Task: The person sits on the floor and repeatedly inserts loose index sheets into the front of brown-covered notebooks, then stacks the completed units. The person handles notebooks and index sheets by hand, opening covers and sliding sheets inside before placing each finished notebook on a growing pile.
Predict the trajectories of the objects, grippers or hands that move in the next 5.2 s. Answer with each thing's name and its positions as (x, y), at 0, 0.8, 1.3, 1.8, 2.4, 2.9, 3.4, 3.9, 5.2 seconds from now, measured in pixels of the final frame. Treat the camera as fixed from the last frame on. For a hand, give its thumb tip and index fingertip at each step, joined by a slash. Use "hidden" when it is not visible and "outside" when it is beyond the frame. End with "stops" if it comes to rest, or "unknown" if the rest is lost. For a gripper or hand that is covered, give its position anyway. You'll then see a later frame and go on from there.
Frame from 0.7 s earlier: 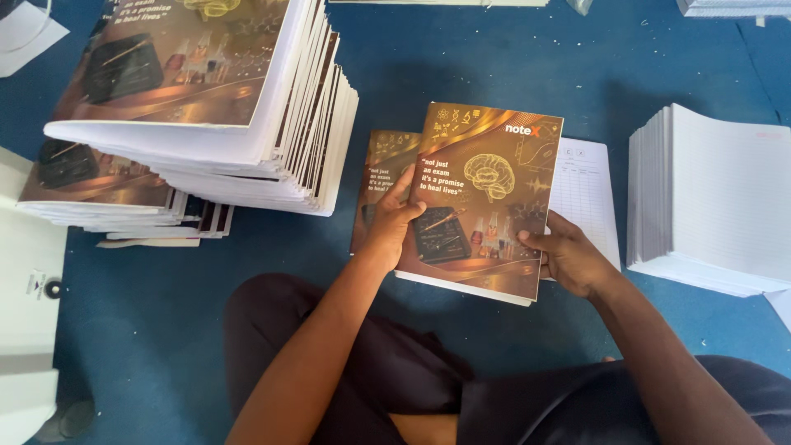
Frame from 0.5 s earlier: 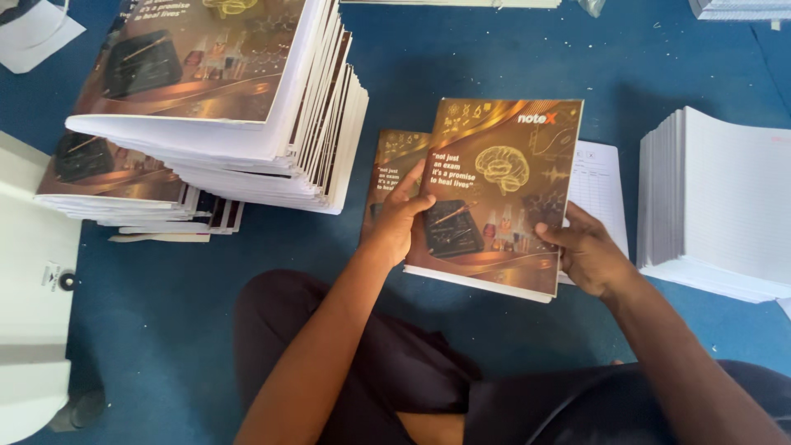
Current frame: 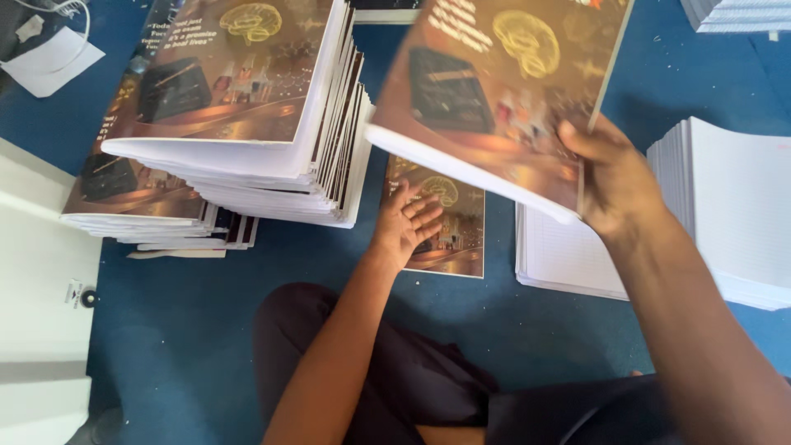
brown-covered notebook: (497, 84) (233, 28) (237, 65) (236, 65) (234, 71) (227, 55) stops
folded white index sheet: (566, 245) (566, 245) (566, 245) (566, 245) (566, 245) (566, 245) (566, 245) (566, 245) (559, 191)
left hand: (404, 183)/(423, 188) (410, 196)/(424, 200) (414, 193)/(434, 197) (416, 193)/(435, 196) (417, 192)/(438, 196) (430, 210)/(428, 201) (414, 237)/(380, 215) (414, 240)/(386, 210) (448, 220)/(448, 231)
right hand: (563, 126)/(549, 103) (309, 46)/(305, 31) (296, 83)/(298, 77) (296, 93)/(314, 86) (289, 88)/(324, 96) (402, 131)/(408, 128) (536, 230)/(540, 225) (575, 269)/(605, 262) (548, 259)/(556, 236)

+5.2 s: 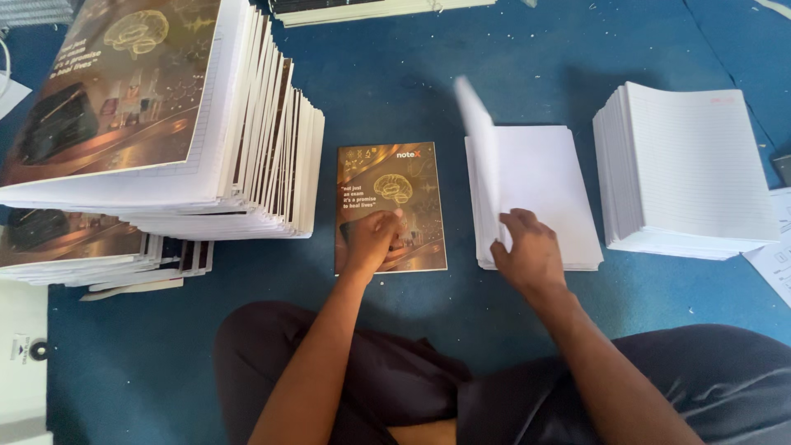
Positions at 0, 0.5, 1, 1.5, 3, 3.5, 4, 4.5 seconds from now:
folded white index sheet: (494, 173) (473, 188) (469, 194) (472, 201) stops
bundle of folded lined pages: (698, 163) (698, 163) (698, 163) (698, 163) (652, 127) (536, 131) (462, 130) (488, 158)
left hand: (399, 215)/(402, 225) (397, 206)/(400, 219) (386, 239)/(381, 229) (380, 228)/(361, 213) (384, 222)/(387, 226) (478, 204)/(480, 189) (503, 169)/(493, 168) (479, 162)/(492, 162)
right hand: (498, 241)/(504, 217) (445, 272)/(449, 225) (509, 220)/(511, 193) (638, 186)/(649, 170) (704, 153)/(708, 149) (595, 165)/(595, 158) (508, 221)/(508, 194) (534, 177)/(530, 187)

